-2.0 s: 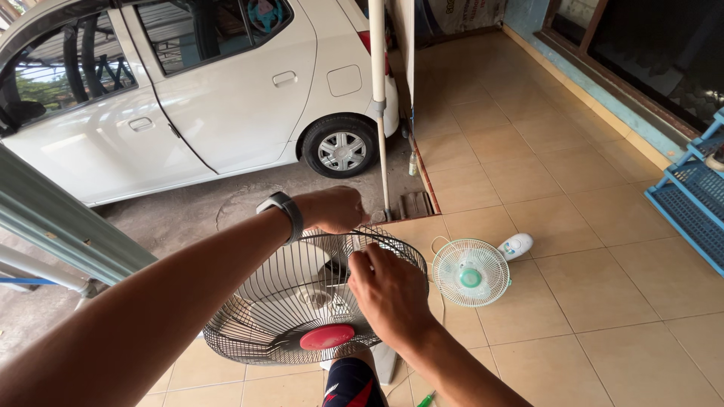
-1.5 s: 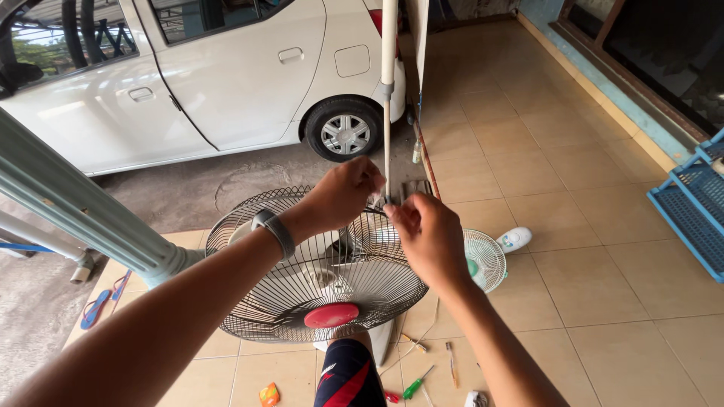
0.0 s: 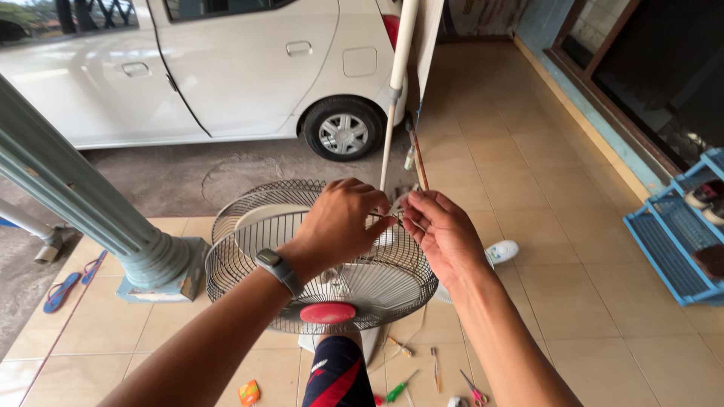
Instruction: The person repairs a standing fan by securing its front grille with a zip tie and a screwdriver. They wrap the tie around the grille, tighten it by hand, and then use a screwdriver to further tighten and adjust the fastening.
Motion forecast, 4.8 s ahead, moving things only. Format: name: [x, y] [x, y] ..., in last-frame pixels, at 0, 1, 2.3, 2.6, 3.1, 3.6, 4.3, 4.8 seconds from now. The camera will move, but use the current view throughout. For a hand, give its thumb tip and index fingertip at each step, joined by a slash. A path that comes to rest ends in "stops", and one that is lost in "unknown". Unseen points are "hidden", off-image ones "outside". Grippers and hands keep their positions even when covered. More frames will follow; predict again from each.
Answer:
black wire front fan grille with red cap: [325, 277] [342, 278] [325, 281] [324, 281] [328, 284] stops
thin white tie: [396, 209] [404, 207] [405, 215] [410, 215] [401, 219] stops
left hand: [394, 221]/[381, 213] [391, 209]/[386, 205] [396, 197]/[394, 198] [408, 199]/[407, 196] [405, 194]/[404, 195] [412, 194]/[409, 190] [405, 205]/[417, 200] [404, 224]/[410, 206]
right hand: [416, 195]/[415, 196] [427, 216]/[427, 219] [429, 215]/[426, 218] [419, 219]/[417, 220] [394, 231]/[397, 229] [398, 232]/[402, 228] [409, 222]/[412, 223] [393, 238]/[394, 227]

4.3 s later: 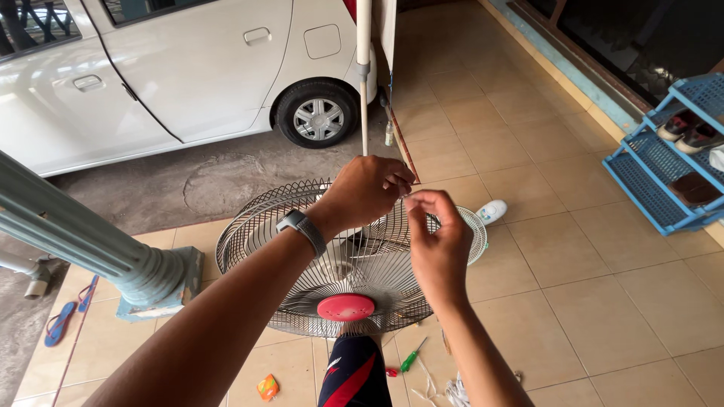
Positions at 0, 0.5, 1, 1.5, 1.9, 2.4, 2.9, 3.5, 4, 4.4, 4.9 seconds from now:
black wire front fan grille with red cap: [345, 275] [342, 276] [343, 274] [346, 278] [341, 273] [337, 275] [336, 276] [336, 274] [335, 273] [329, 274] [335, 273]
thin white tie: [405, 198] [401, 202] [401, 193] [399, 197] [398, 191] [399, 196] [399, 195] [394, 198] stops
left hand: [402, 185]/[413, 178] [404, 204]/[406, 185] [394, 198]/[409, 185] [384, 193]/[410, 183] [379, 192]/[405, 184] [387, 192]/[406, 185] [388, 195]/[401, 183] [378, 193]/[397, 185] [375, 195]/[394, 182] stops
right hand: [409, 202]/[412, 202] [397, 220]/[396, 209] [395, 212]/[407, 197] [397, 211]/[407, 198] [397, 203]/[408, 199] [398, 207]/[404, 199] [401, 207]/[406, 202] [400, 212]/[405, 207] [398, 212]/[408, 205] [398, 203]/[404, 202] [394, 212]/[403, 208]

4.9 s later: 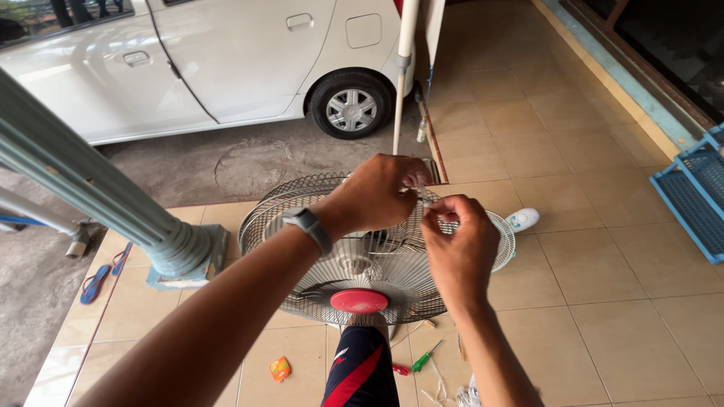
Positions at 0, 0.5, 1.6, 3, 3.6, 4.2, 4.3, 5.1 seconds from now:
black wire front fan grille with red cap: [359, 268] [371, 267] [366, 265] [379, 268] [383, 265] [378, 263] [377, 264] [386, 265]
thin white tie: [424, 198] [431, 197] [428, 193] [449, 190] [443, 187] [440, 178] [443, 184] [446, 172]
left hand: [404, 191]/[425, 181] [423, 182]/[431, 185] [416, 197]/[419, 183] [448, 174]/[444, 174] [431, 187]/[435, 185] [440, 189]/[434, 182] [453, 190]/[444, 188] [454, 168]/[444, 164]
right hand: [425, 211]/[435, 209] [425, 212]/[435, 209] [438, 196]/[444, 194] [462, 191]/[457, 186] [447, 184]/[449, 182] [445, 192]/[449, 192] [444, 195]/[448, 188] [455, 194]/[458, 196]

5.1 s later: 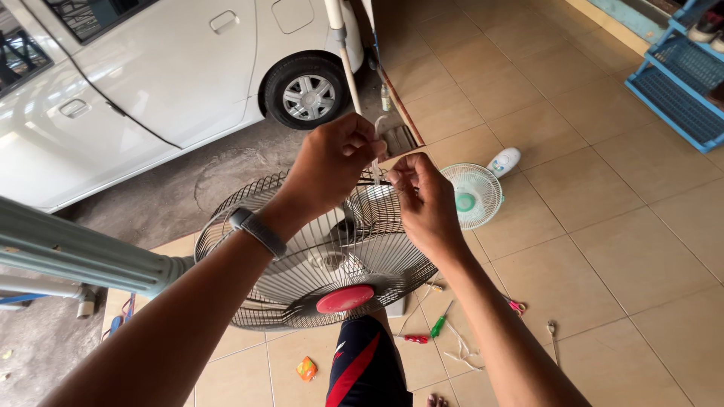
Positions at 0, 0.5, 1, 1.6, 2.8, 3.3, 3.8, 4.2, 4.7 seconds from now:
black wire front fan grille with red cap: [338, 263] [335, 264] [331, 263] [320, 266] [321, 263] [327, 269] stops
thin white tie: [377, 153] [382, 144] [385, 157] [383, 170] [371, 181] [384, 183] [376, 173] [369, 176] [371, 177]
left hand: [381, 146]/[372, 145] [380, 154]/[374, 152] [383, 163]/[375, 160] [381, 161]/[376, 156] [369, 149]/[380, 160] [373, 160]/[374, 164] [374, 179]/[377, 171] [364, 167]/[371, 170] [360, 175]/[365, 168]
right hand: [393, 172]/[397, 173] [388, 165]/[391, 157] [407, 151]/[405, 154] [399, 163]/[398, 165] [387, 206]/[381, 195] [392, 195]/[390, 190] [391, 196]/[392, 191] [380, 218]/[374, 185] [445, 145]/[427, 184]

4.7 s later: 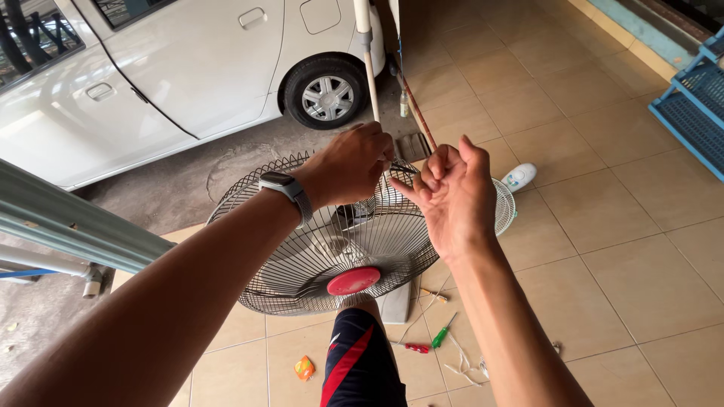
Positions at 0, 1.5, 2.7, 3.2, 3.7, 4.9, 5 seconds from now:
black wire front fan grille with red cap: [342, 249] [341, 242] [345, 250] [342, 248] [334, 250] [322, 251] [324, 248]
thin white tie: [388, 168] [395, 154] [388, 162] [392, 163] [384, 162] [373, 154] [376, 152]
left hand: [378, 166]/[384, 160] [395, 137]/[388, 144] [385, 154]/[387, 153] [387, 158]/[379, 148] [384, 154]/[384, 151] [363, 121]/[365, 120] [354, 133]/[363, 124]
right hand: [463, 139]/[443, 175] [466, 127]/[441, 156] [469, 135]/[444, 165] [469, 137]/[445, 167] [463, 136]/[438, 166] [447, 140]/[421, 166] [450, 135]/[424, 161]

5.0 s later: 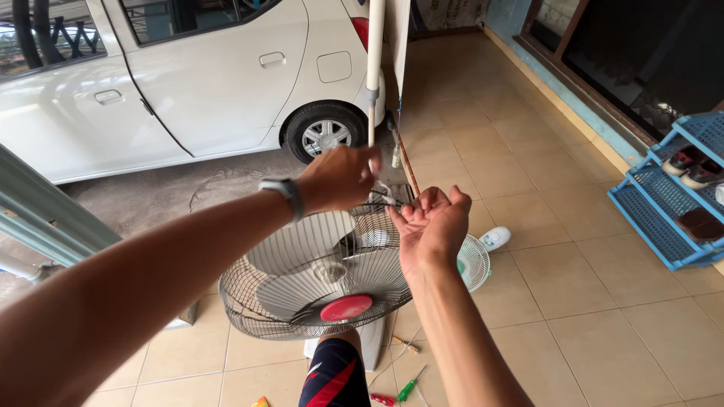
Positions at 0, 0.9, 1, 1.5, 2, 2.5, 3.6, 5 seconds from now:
black wire front fan grille with red cap: [329, 276] [329, 274] [331, 273] [327, 274] [322, 277] [318, 277] [325, 277] [339, 287]
left hand: [370, 175]/[378, 168] [387, 207]/[394, 198] [387, 202]/[394, 193] [377, 200]/[380, 188] [359, 192]/[373, 169] [354, 187]/[366, 180] [395, 177]/[387, 183] [389, 179]/[390, 179]
right hand: [456, 189]/[433, 208] [461, 176]/[445, 196] [441, 178]/[432, 188] [401, 201]/[394, 185] [383, 210]/[389, 204] [377, 209]/[385, 208] [398, 205]/[397, 206] [402, 181]/[407, 175]

